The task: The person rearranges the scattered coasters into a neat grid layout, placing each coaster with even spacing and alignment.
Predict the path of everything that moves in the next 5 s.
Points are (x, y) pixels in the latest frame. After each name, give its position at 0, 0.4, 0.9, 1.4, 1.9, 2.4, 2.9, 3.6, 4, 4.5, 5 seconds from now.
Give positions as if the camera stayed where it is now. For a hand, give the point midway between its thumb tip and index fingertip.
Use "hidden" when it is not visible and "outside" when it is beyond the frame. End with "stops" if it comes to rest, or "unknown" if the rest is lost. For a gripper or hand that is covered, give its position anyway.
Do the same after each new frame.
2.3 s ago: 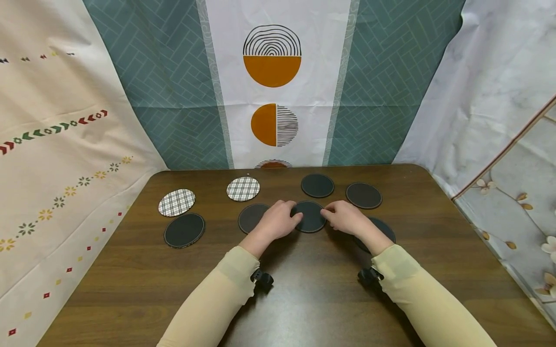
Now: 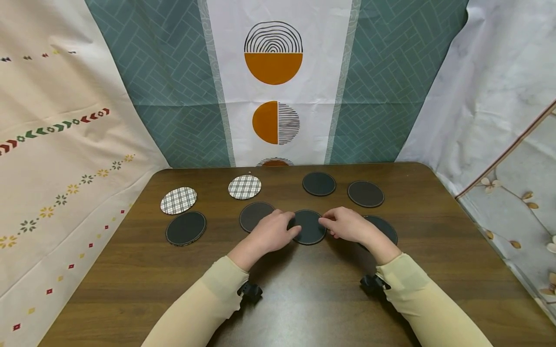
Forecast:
left hand: (294, 222) (295, 223) (294, 222) (291, 216) (291, 202) (298, 189) (300, 183) stops
right hand: (318, 222) (317, 223) (317, 222) (322, 216) (329, 200) (332, 188) (335, 181) (334, 181) (333, 181) stops

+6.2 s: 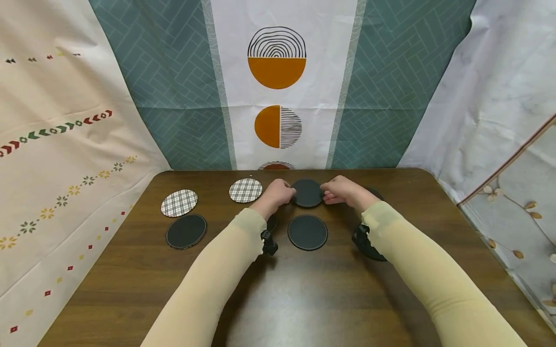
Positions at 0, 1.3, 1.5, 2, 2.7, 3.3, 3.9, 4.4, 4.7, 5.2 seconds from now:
left hand: (288, 194) (289, 199) (289, 200) (289, 202) (288, 201) (287, 189) (316, 198) (342, 210) (351, 218) (358, 229)
right hand: (320, 188) (317, 197) (317, 197) (318, 197) (318, 199) (335, 197) (358, 206) (385, 218) (395, 225) (400, 234)

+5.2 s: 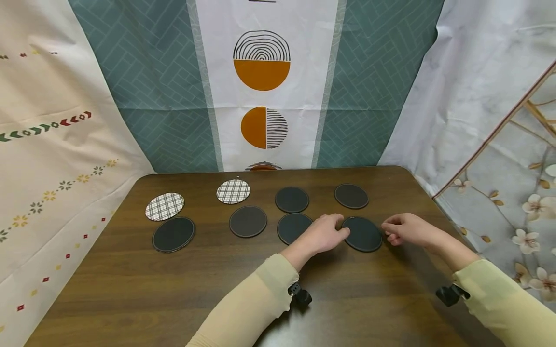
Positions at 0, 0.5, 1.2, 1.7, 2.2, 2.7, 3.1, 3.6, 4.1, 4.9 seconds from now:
round black coaster: (362, 234) (362, 234) (362, 234) (362, 235) (362, 234) (363, 232) (360, 228) (347, 224) (341, 223) (339, 226)
left hand: (344, 223) (346, 225) (346, 226) (349, 226) (349, 225) (350, 224) (344, 220) (331, 214) (323, 214) (320, 214)
right hand: (383, 226) (381, 230) (379, 229) (380, 229) (380, 229) (382, 227) (378, 223) (365, 219) (356, 217) (354, 218)

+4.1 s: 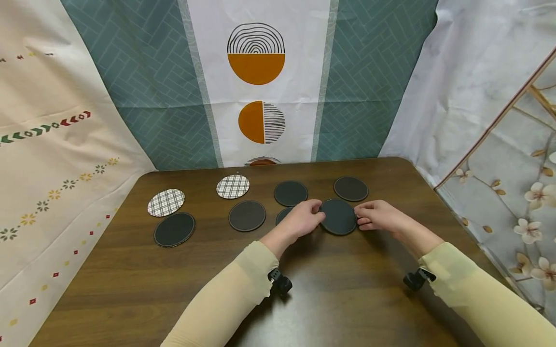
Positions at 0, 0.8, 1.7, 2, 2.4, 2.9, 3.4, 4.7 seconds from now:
left hand: (321, 208) (317, 208) (314, 207) (314, 206) (313, 195) (324, 184) (327, 181) (332, 193)
right hand: (354, 211) (352, 211) (349, 213) (349, 212) (358, 201) (366, 191) (368, 185) (362, 185)

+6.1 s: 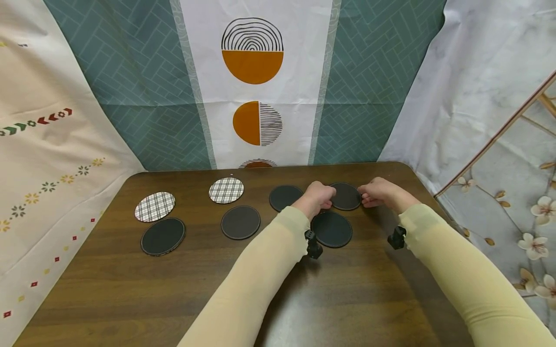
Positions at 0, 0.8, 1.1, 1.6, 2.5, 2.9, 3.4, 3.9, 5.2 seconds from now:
round dark brown coaster: (344, 197) (337, 194) (329, 193) (326, 197) (321, 198) stops
left hand: (328, 191) (322, 190) (313, 187) (311, 192) (301, 189) (297, 186) (266, 187) (241, 197) (217, 212)
right hand: (357, 193) (350, 190) (343, 190) (338, 193) (333, 192) (334, 190) (318, 191) (292, 196) (255, 216)

